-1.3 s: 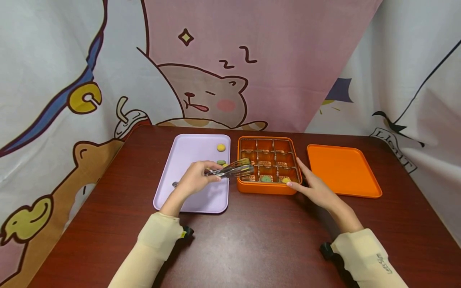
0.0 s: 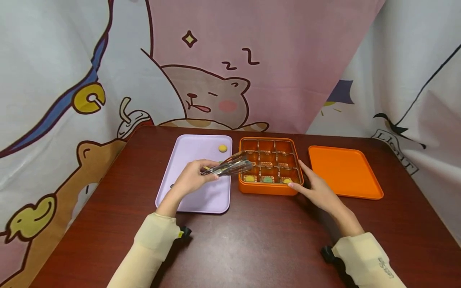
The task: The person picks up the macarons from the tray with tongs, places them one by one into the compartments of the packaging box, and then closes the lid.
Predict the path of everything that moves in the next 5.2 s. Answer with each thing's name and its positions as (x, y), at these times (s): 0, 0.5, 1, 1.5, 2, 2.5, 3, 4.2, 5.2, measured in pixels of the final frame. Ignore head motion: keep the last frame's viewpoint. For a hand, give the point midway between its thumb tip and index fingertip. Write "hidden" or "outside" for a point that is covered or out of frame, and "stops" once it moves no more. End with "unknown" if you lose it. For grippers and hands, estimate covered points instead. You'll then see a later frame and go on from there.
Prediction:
metal tongs: (223, 168) (210, 167) (197, 165) (185, 164) (181, 167) (180, 171) (180, 172) (182, 171) (187, 167)
green macaron: hidden hidden hidden (199, 167) (199, 167) (199, 167) (199, 165) (200, 162) (205, 158)
left hand: (224, 172) (212, 171) (198, 169) (186, 168) (183, 170) (182, 173) (181, 175) (182, 174) (187, 170)

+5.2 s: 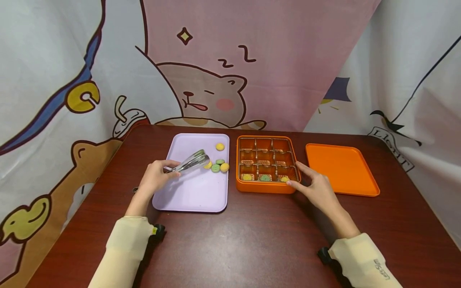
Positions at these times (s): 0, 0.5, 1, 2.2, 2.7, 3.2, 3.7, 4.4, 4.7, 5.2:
metal tongs: (184, 166) (187, 164) (193, 161) (208, 158) (214, 156) (220, 156) (223, 156) (225, 158) (225, 157) (217, 157)
green macaron: (202, 157) (207, 154) (212, 152) (228, 147) (234, 146) (241, 146) (244, 148) (246, 150) (247, 162) (247, 162)
left hand: (184, 169) (187, 167) (194, 165) (211, 159) (217, 159) (223, 158) (227, 158) (229, 159) (228, 159) (219, 160)

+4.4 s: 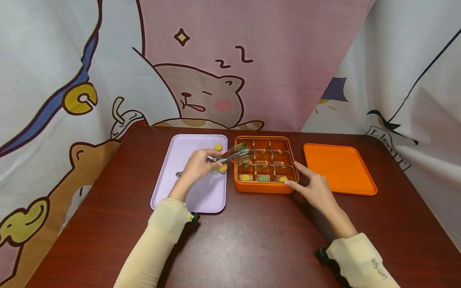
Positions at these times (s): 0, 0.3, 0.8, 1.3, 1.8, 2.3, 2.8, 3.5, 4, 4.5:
metal tongs: (223, 158) (223, 157) (215, 158) (204, 162) (201, 168) (200, 171) (199, 172) (197, 171) (197, 168) (200, 163)
green macaron: (244, 150) (245, 162) stops
yellow macaron: (223, 168) (223, 168) (223, 168) (223, 168) (223, 168) (223, 168) (223, 168) (220, 164) (220, 160) (223, 154)
left hand: (227, 160) (226, 159) (217, 161) (208, 165) (205, 170) (204, 173) (201, 174) (199, 174) (199, 171) (203, 165)

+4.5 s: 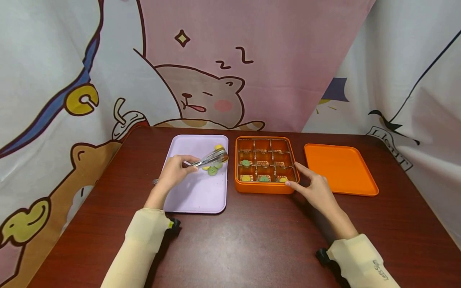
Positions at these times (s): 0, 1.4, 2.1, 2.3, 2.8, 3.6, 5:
metal tongs: (201, 163) (219, 149) (222, 148) (222, 148) (215, 149) (199, 155) (184, 170)
yellow macaron: (223, 154) (240, 140) (244, 149) stops
left hand: (203, 165) (222, 150) (226, 149) (226, 149) (219, 150) (201, 158) (186, 172)

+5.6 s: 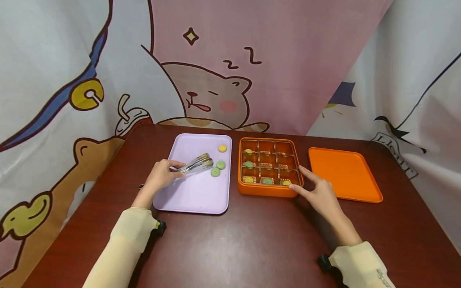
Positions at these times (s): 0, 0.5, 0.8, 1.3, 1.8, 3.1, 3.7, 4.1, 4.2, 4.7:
metal tongs: (187, 169) (190, 163) (196, 160) (211, 152) (226, 149) (241, 149) (242, 150) (241, 150) (239, 149) (230, 151)
yellow macaron: (207, 161) (210, 154) (216, 151) (232, 143) (246, 139) (262, 143) (264, 153) stops
left hand: (189, 171) (192, 166) (198, 163) (214, 155) (229, 152) (247, 150) (247, 151) (245, 151) (244, 151) (234, 152)

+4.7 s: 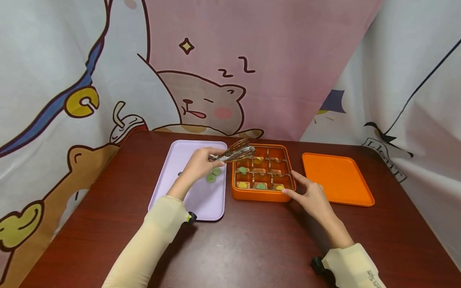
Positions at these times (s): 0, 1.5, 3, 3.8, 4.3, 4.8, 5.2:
metal tongs: (225, 156) (195, 168) (190, 181) (190, 180) (190, 177) (192, 174) (197, 170)
green macaron: (210, 178) (210, 178) (210, 178) (211, 175) (210, 169) (213, 166) (219, 163)
left hand: (230, 157) (197, 171) (192, 183) (192, 182) (191, 179) (193, 177) (199, 174)

